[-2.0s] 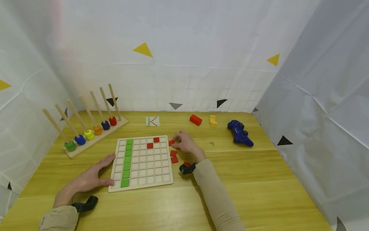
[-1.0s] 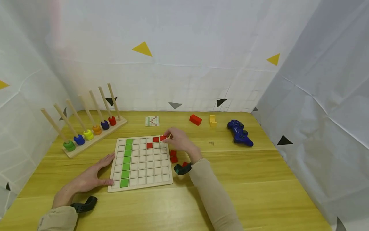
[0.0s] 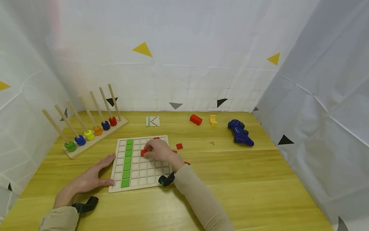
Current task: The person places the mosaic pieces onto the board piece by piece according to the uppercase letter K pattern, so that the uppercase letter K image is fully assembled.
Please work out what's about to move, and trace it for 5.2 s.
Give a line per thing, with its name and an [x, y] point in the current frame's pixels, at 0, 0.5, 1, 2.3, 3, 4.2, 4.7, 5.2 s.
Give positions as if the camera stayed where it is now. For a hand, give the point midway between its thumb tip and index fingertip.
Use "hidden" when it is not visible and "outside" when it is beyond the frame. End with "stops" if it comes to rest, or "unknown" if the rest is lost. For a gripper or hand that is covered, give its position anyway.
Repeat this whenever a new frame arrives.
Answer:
red square mosaic tile: [179, 146] [179, 146] [179, 146] [179, 146] [179, 146] [180, 146] [178, 144] [167, 141]
right hand: [148, 153] [147, 154] [147, 153] [178, 141] [183, 146] [184, 148] [183, 146] [171, 143]

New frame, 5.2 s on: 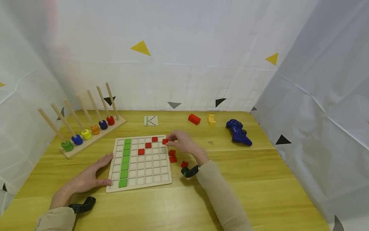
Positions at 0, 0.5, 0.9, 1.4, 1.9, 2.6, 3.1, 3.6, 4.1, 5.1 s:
red square mosaic tile: [165, 141] [138, 151] [135, 158] stops
right hand: [170, 143] [143, 152] [139, 159] [139, 161] [137, 161] [141, 154] [170, 147] [175, 152] [178, 151] [180, 151]

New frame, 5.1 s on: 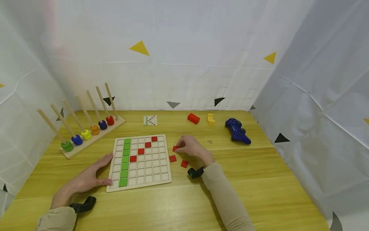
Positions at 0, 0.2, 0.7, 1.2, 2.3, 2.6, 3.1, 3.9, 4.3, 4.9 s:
red square mosaic tile: [175, 149] [174, 146] [151, 151] [141, 166] stops
right hand: [179, 150] [177, 148] [155, 153] [145, 166] [145, 165] [145, 165] [165, 152] [186, 162] [189, 161] [189, 160]

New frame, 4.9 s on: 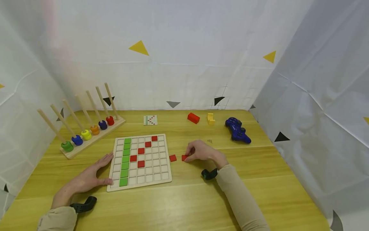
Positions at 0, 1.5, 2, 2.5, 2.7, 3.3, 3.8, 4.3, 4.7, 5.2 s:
red square mosaic tile: [184, 158] [152, 164] [149, 169] stops
right hand: [189, 159] [157, 166] [154, 171] [154, 172] [154, 172] [154, 172] [154, 163] [172, 154] [172, 156] [176, 158]

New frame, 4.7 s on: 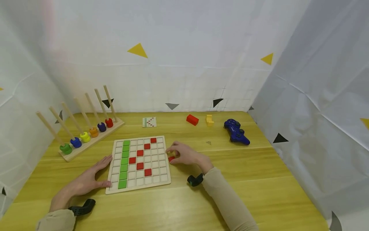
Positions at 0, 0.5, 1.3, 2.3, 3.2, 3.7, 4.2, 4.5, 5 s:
red square mosaic tile: [172, 159] [173, 158] [174, 158] [165, 166] [157, 178] [156, 179] [156, 179] [156, 179] hidden
right hand: [172, 158] [175, 159] [178, 160] [170, 168] [163, 180] stops

